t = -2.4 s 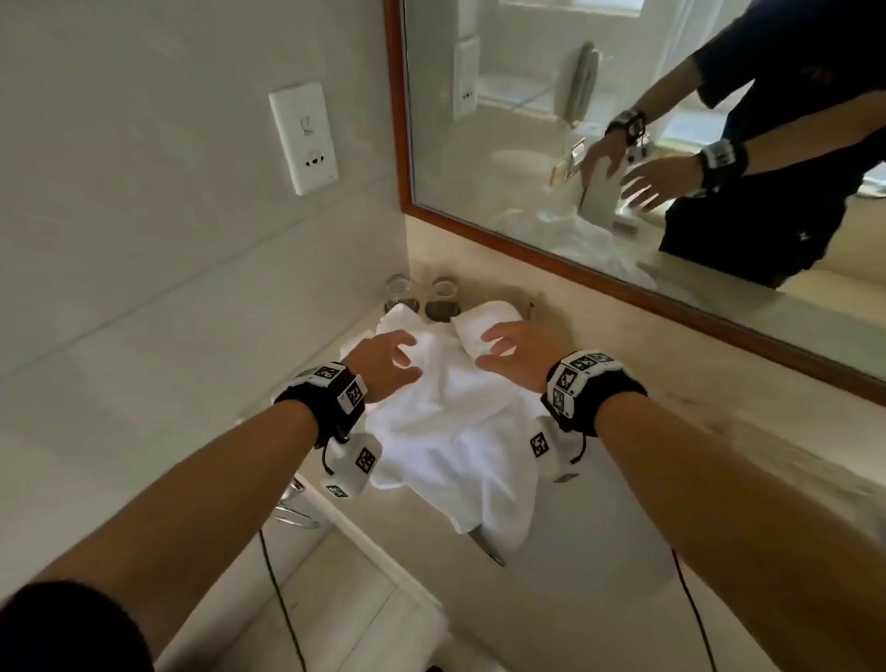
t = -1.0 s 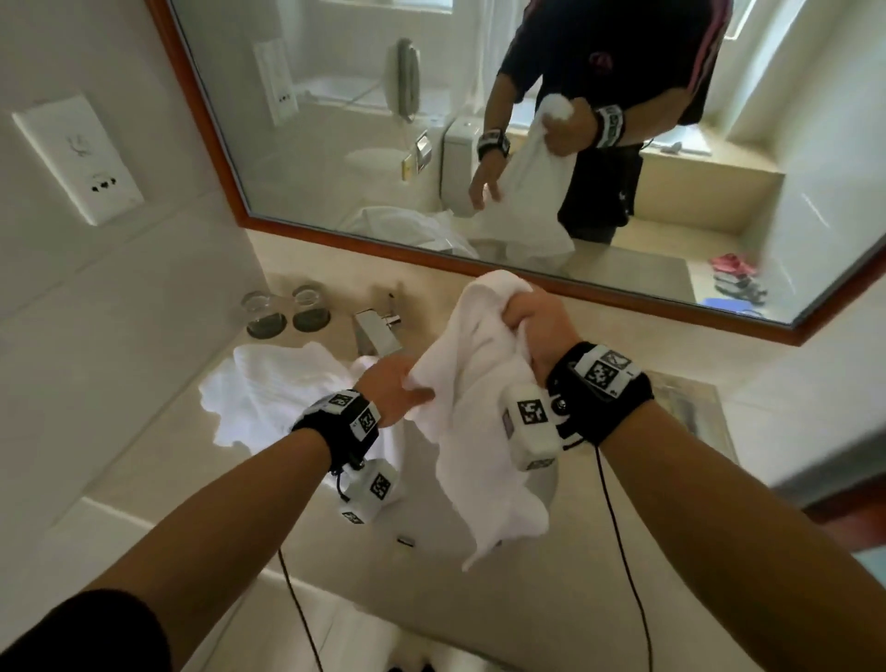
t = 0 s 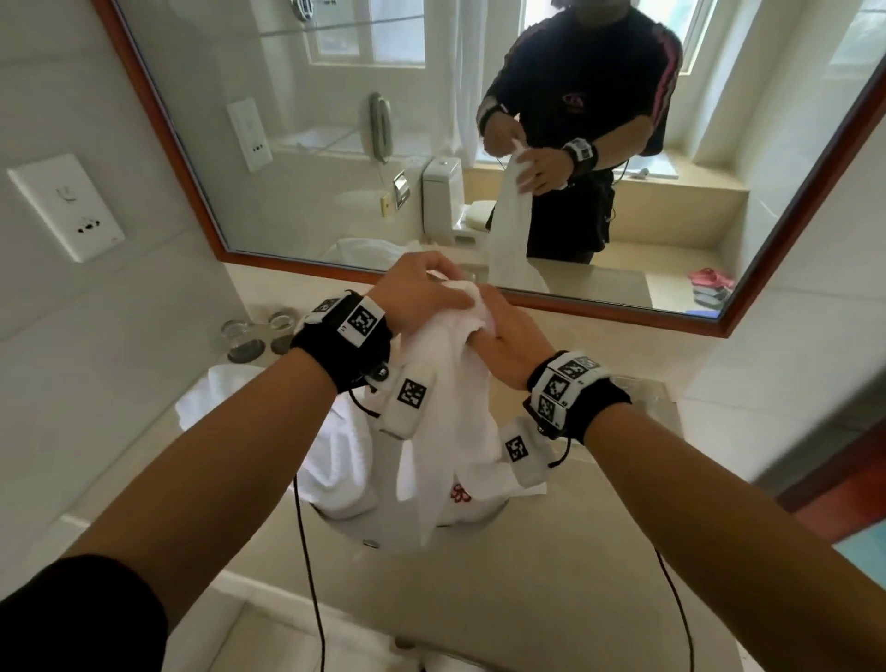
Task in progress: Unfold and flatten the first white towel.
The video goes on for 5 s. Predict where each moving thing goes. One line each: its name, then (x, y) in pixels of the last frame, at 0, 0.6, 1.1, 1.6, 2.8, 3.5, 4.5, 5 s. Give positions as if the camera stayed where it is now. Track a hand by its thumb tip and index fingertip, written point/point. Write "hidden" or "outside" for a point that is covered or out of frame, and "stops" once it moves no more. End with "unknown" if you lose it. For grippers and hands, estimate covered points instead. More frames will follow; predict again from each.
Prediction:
small white towel with red logo: (446, 409) (438, 383) (451, 407) (460, 455) (426, 504) stops
large white textured towel: (325, 450) (325, 450) (325, 450) (325, 450) (289, 363) (452, 351) (536, 350) (697, 323)
left hand: (472, 297)/(462, 283) (389, 353)/(387, 337) (400, 379)/(375, 369) (361, 379)/(355, 373) (294, 296)/(296, 270) (425, 258)/(438, 265) (536, 171)/(498, 216) outside/(685, 2)
right hand: (461, 323)/(454, 290) (515, 267)/(497, 288) (561, 282)/(560, 314) (450, 329)/(461, 355) (307, 350)/(312, 330) (498, 320)/(490, 315) (561, 321)/(581, 321) (785, 165)/(741, 190)

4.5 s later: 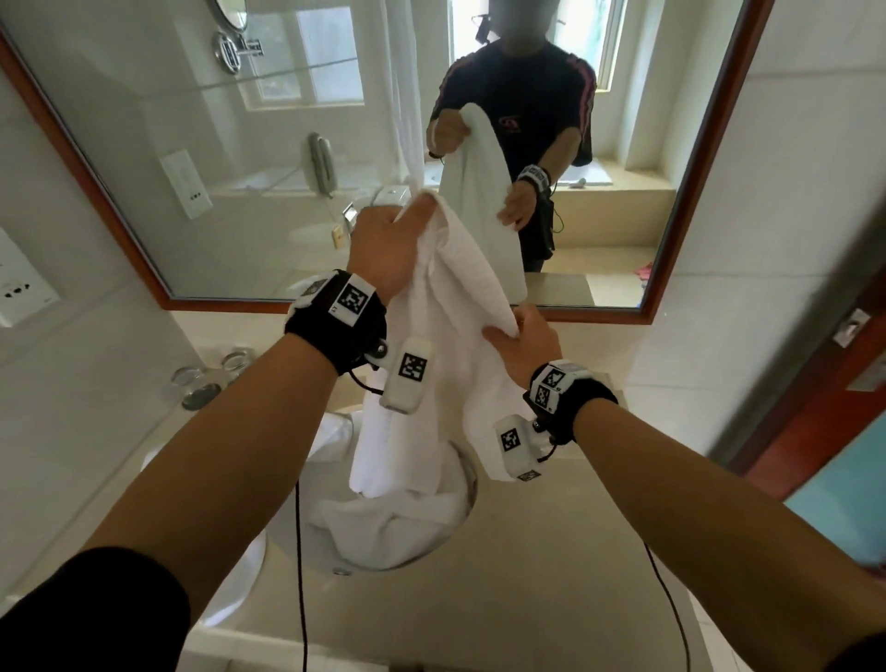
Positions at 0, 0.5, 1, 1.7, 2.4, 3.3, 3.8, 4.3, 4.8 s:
large white textured towel: (446, 353) (528, 309) (577, 437) (539, 475) (548, 484) (558, 474) (555, 493) (551, 496) (557, 479)
left hand: (429, 195)/(399, 238) outside/(500, 53) (483, 250)/(480, 265) (497, 380)/(481, 314) (484, 329)/(487, 334) (472, 370)/(451, 345) (481, 460)/(478, 468) (497, 524)/(468, 496) (481, 509)/(476, 501)
right hand: (486, 326)/(505, 324) (627, 171)/(600, 195) (562, 299)/(597, 276) (560, 359)/(566, 365) (600, 396)/(587, 379) (637, 358)/(644, 328) (587, 459)/(586, 444) (566, 509)/(570, 499) (505, 517)/(519, 495)

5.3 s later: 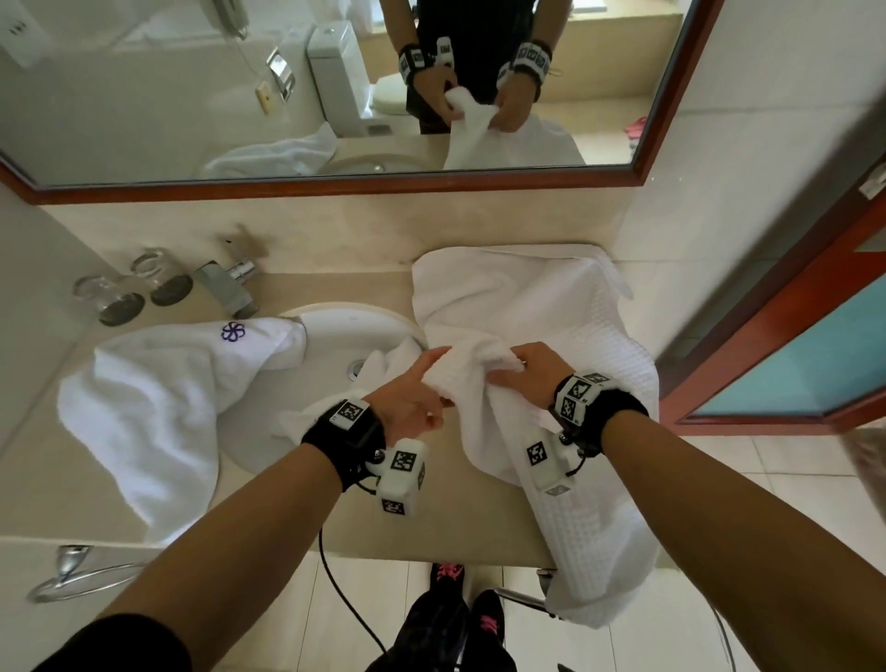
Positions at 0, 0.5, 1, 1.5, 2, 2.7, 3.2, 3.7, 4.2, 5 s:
large white textured towel: (533, 388) (529, 394) (536, 399) (542, 395) (535, 411) (518, 487) (522, 498) (521, 481) (520, 448) (501, 422)
left hand: (441, 419)/(460, 355) (442, 345)/(441, 329) (460, 435)/(451, 435) (468, 406)/(466, 413) (454, 434)/(467, 445) (377, 614)/(402, 597) outside/(347, 661) outside (405, 543)/(395, 533) (419, 351)/(397, 356)
right hand: (488, 372)/(509, 386) (501, 361)/(529, 367) (515, 333)/(530, 355) (500, 398)/(517, 360) (482, 427)/(504, 428) (543, 670)/(537, 649) outside (596, 602)/(602, 573) (546, 494)/(550, 450) (469, 322)/(470, 306)

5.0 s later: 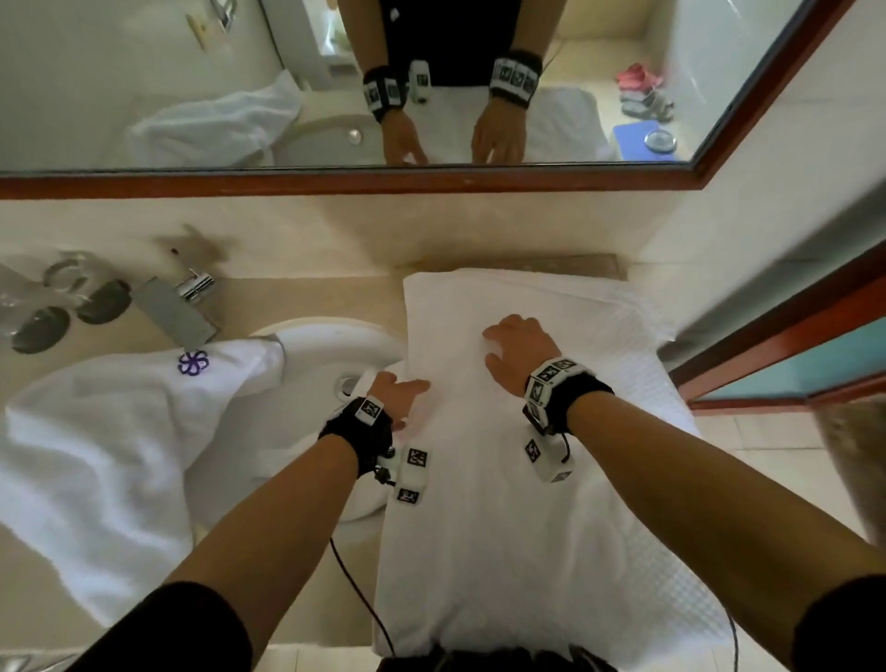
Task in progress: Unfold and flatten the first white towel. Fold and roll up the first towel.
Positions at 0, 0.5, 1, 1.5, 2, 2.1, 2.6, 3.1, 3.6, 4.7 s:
large white textured towel: (526, 464) (516, 452) (535, 435) (536, 448) (533, 447) (536, 446) (529, 433) (533, 451) (531, 458) (550, 536)
left hand: (427, 381)/(398, 381) (377, 366)/(376, 363) (382, 316)/(381, 326) (397, 338)/(399, 353) (397, 336)/(402, 342) (397, 333)/(401, 342) (368, 302)/(372, 318) (405, 383)/(393, 389) (392, 459)/(366, 447) outside
right hand: (489, 352)/(487, 329) (565, 309)/(565, 282) (633, 251)/(631, 239) (646, 320)/(649, 328) (644, 315)/(639, 325) (647, 303)/(642, 320) (638, 258)/(644, 259) (600, 328)/(613, 299) (497, 447)/(490, 402) outside/(430, 599)

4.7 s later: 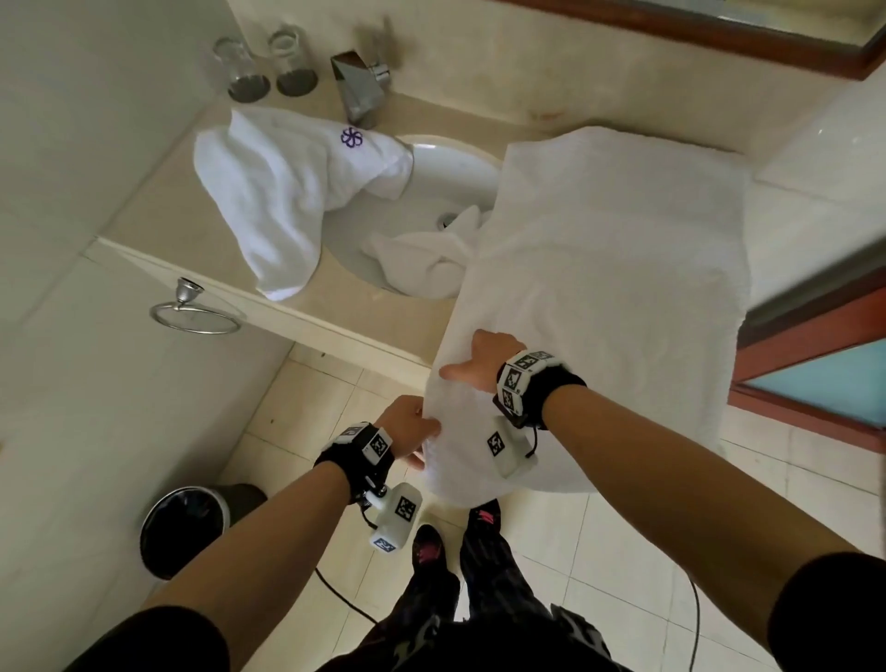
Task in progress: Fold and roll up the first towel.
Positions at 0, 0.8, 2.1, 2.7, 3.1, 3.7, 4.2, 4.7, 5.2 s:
large white textured towel: (595, 305) (625, 303) (610, 382) (642, 411) (632, 419) (619, 409) (634, 394) (612, 366) (613, 358)
left hand: (435, 432)/(445, 427) (509, 455)/(502, 451) (449, 549)/(440, 508) (427, 512)/(435, 511) (437, 522)/(444, 522) (439, 526)/(442, 488) (504, 545)/(516, 518) (507, 516)/(496, 496) (512, 504)/(504, 483)
right hand: (440, 371)/(476, 347) (591, 357)/(577, 369) (601, 517)/(584, 522) (756, 584)/(736, 573) (693, 587)/(695, 592) (740, 562)/(720, 545) (539, 524)/(540, 495) (512, 511)/(519, 512) (521, 505)/(520, 506)

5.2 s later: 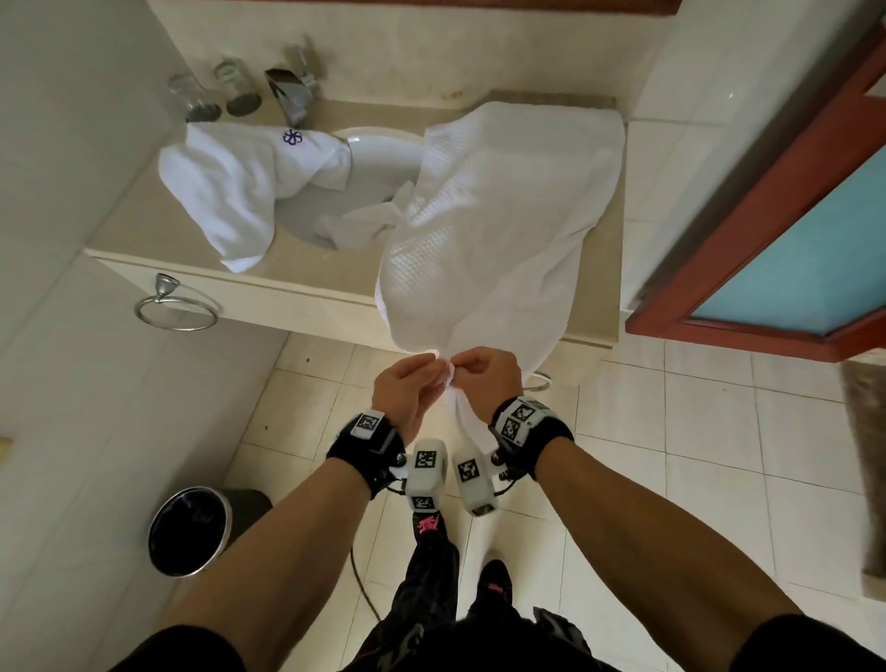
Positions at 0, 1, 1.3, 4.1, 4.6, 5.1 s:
large white textured towel: (496, 236) (496, 238) (494, 239) hidden hidden (563, 277)

